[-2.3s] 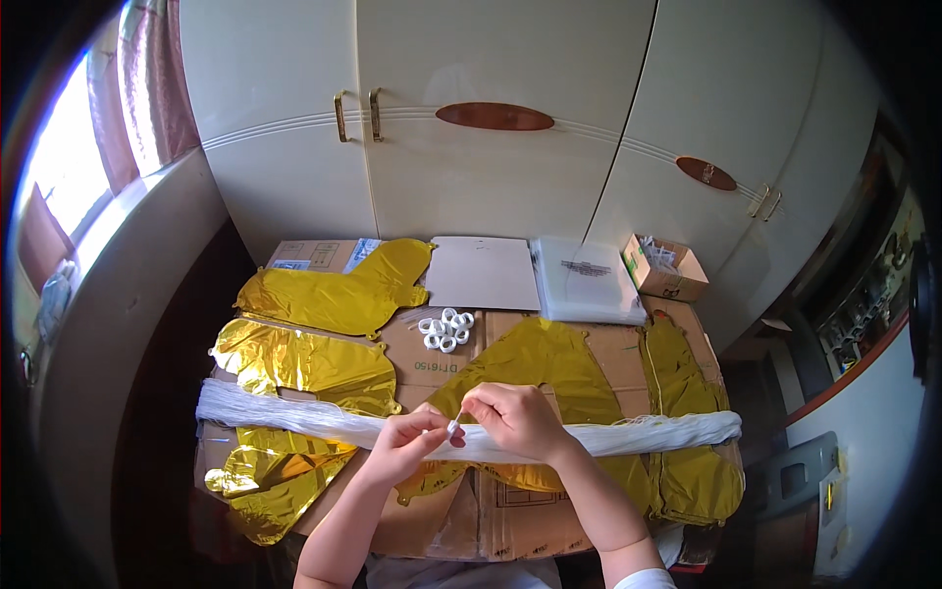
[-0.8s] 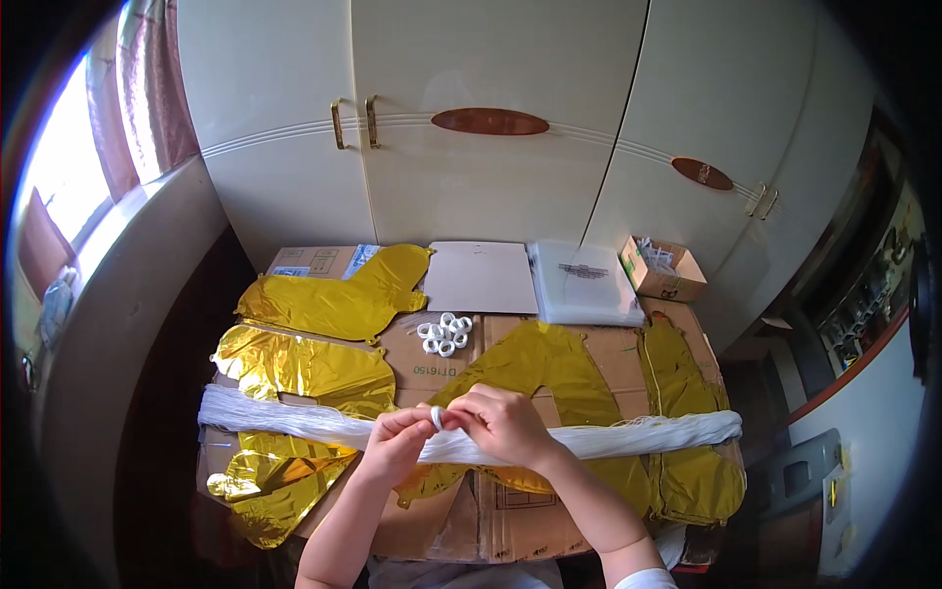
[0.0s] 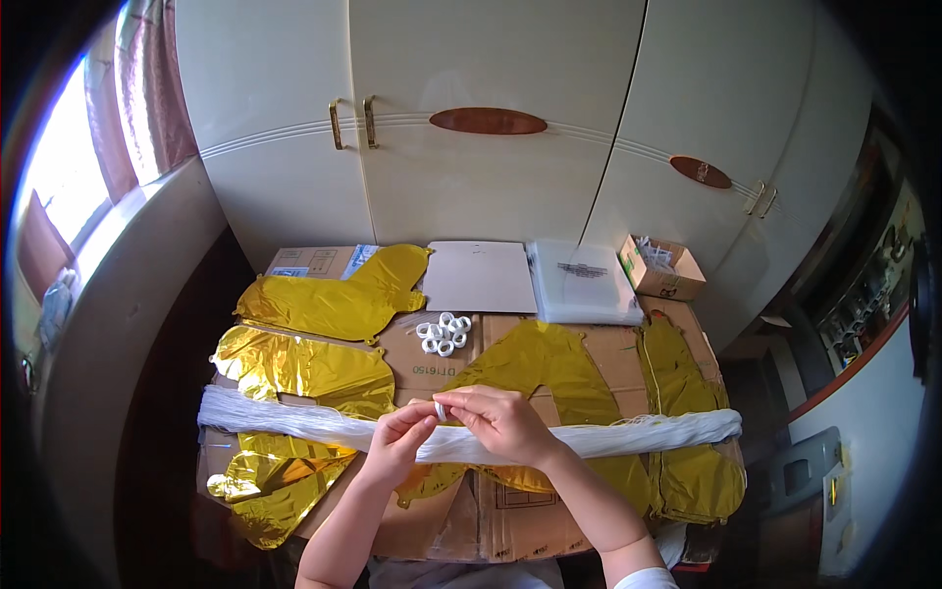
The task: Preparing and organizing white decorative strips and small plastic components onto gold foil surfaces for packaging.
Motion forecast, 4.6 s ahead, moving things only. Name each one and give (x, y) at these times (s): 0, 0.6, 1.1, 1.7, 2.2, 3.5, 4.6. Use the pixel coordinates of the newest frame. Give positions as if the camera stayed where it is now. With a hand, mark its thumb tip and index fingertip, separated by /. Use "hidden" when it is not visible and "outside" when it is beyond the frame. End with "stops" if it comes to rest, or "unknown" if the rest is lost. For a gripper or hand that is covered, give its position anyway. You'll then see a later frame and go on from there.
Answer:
white string coil: (440, 411) (437, 409) (448, 427) (449, 424) (461, 337) (450, 339) hidden
left hand: (433, 420)/(447, 407) (437, 422)/(444, 406) (441, 433)/(453, 424) (446, 431)/(431, 415) (413, 393)/(403, 389) (423, 402)/(419, 398) (432, 419)/(429, 408)
right hand: (455, 413)/(442, 395) (456, 407)/(436, 401) (454, 430)/(441, 414) (455, 423)/(451, 417) (459, 331)/(460, 330) (464, 355)/(465, 347) (443, 407)/(448, 403)

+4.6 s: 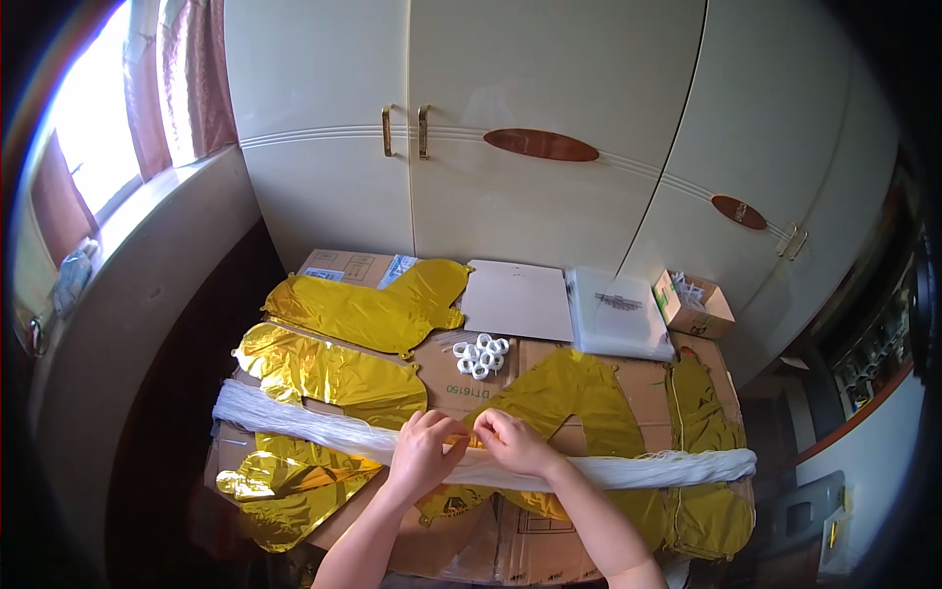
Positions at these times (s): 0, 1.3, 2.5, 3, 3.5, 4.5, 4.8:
white string coil: (471, 437) (616, 422) (559, 409) (564, 410) (529, 389) (557, 411) (548, 387)
left hand: (462, 440)/(461, 429) (570, 407)/(560, 362) (572, 444)/(583, 414) (564, 445)/(582, 405) (487, 355)/(510, 348) (518, 395)/(486, 430) (525, 383)/(530, 346)
right hand: (474, 429)/(479, 425) (643, 387)/(625, 396) (537, 427)/(507, 389) (504, 442)/(513, 372) (554, 421)/(552, 425) (598, 406)/(603, 410) (572, 431)/(579, 431)

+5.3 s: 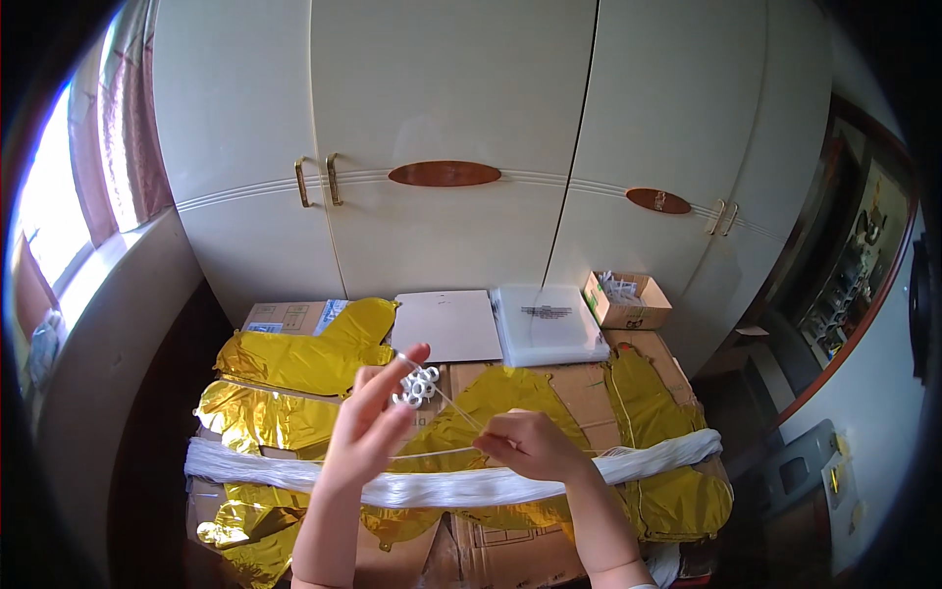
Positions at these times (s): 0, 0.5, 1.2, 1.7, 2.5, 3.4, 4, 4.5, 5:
white string coil: (439, 392) (442, 392) (430, 419) (449, 389) (469, 436) (455, 393) (465, 436) (460, 399) (476, 421)
left hand: (416, 387)/(422, 375) (428, 395)/(423, 360) (402, 413)/(427, 420) (445, 401)/(452, 411) (456, 432)/(472, 427) (449, 416)/(457, 421) (448, 441)/(465, 447) (451, 413)/(468, 401) (478, 436)/(474, 430)
right hand: (477, 445)/(490, 447) (487, 451)/(498, 449) (481, 427)/(484, 425) (465, 465)/(470, 460) (488, 439)/(490, 437) (464, 456)/(462, 453) (477, 427)/(479, 426) (467, 433)/(470, 424) (486, 427)/(494, 419)

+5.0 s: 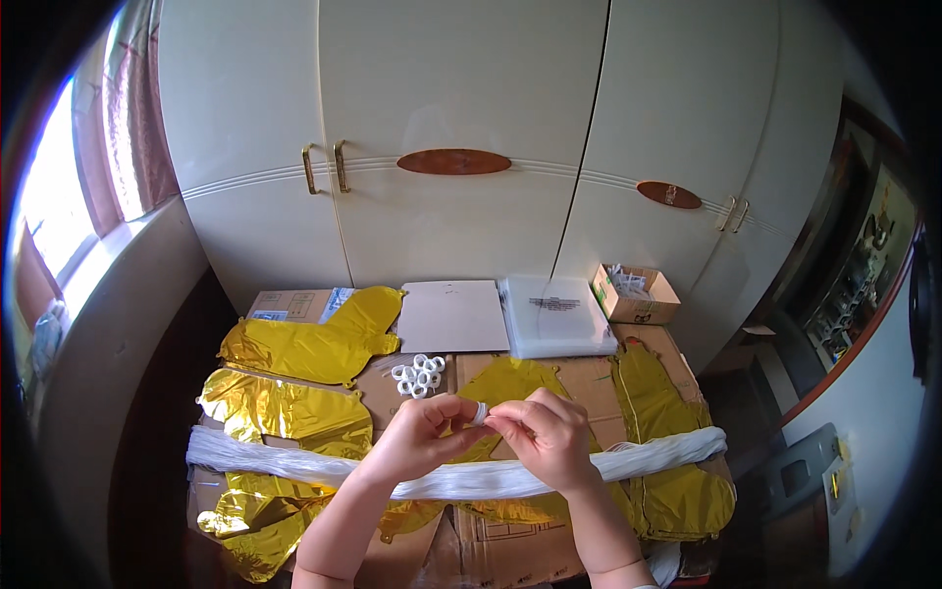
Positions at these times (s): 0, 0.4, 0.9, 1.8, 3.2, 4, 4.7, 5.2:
white string coil: (480, 414) (481, 415) (472, 410) (484, 412) (468, 384) (475, 415) (482, 441) (484, 435)
left hand: (482, 429)/(478, 422) (481, 426)/(481, 421) (460, 399)/(472, 414) (481, 424)/(487, 425) (464, 390)/(480, 380) (480, 427)/(482, 419) (482, 450)/(485, 446) (481, 444)/(479, 436)
right hand: (490, 420)/(498, 411) (491, 414)/(494, 407) (485, 414)/(488, 409) (491, 417)/(501, 409) (477, 419)/(481, 407) (486, 431)/(476, 417) (484, 452)/(494, 435) (480, 439)/(489, 425)

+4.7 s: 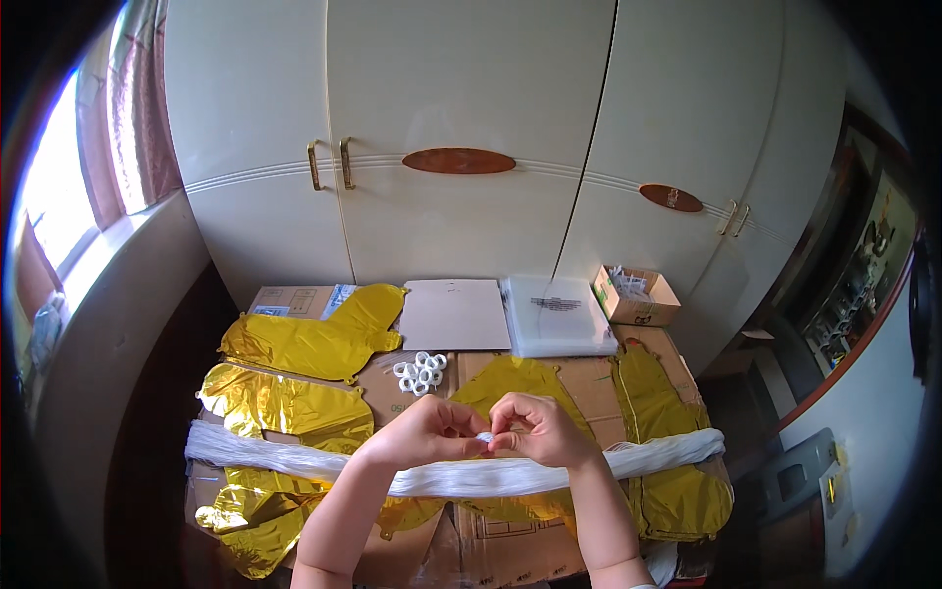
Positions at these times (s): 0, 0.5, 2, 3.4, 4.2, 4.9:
left hand: (484, 446)/(488, 442) (483, 441)/(482, 433) (493, 433)/(488, 405) (411, 379)/(415, 374) (416, 370)/(425, 363) (426, 381)/(428, 380)
right hand: (487, 449)/(497, 431) (483, 436)/(492, 422) (496, 419)/(511, 411) (483, 403)/(490, 390) (458, 451)/(460, 450) (436, 465)/(439, 459)

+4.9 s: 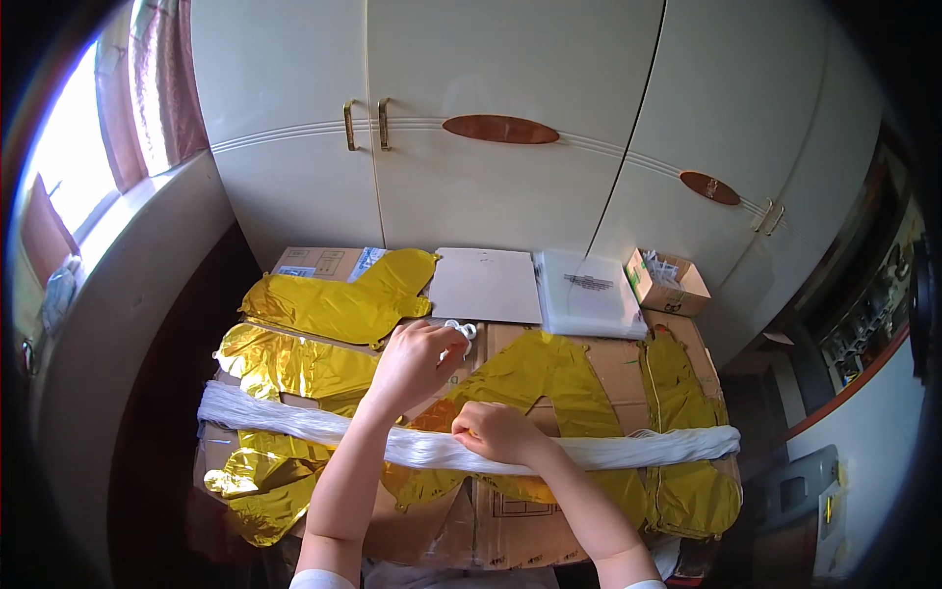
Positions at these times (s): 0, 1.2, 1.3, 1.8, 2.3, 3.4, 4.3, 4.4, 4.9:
white string coil: hidden (465, 416) (465, 417) (504, 413) (526, 408) (496, 334) (501, 374) (476, 330) (425, 355)
left hand: (458, 351)/(459, 349) (450, 430)/(454, 424) (447, 431)/(451, 425) (486, 434)/(493, 414) (508, 399)/(514, 410) (447, 336)/(448, 275) (427, 363)/(438, 366) (447, 341)/(466, 311) (400, 326)/(399, 369)
right hand: (459, 438)/(462, 432) (467, 422)/(477, 407) (470, 416)/(482, 404) (526, 410)/(521, 394) (493, 445)/(479, 418) (561, 396)/(558, 400) (553, 381)/(551, 380) (527, 407)/(524, 407) (609, 387)/(598, 307)

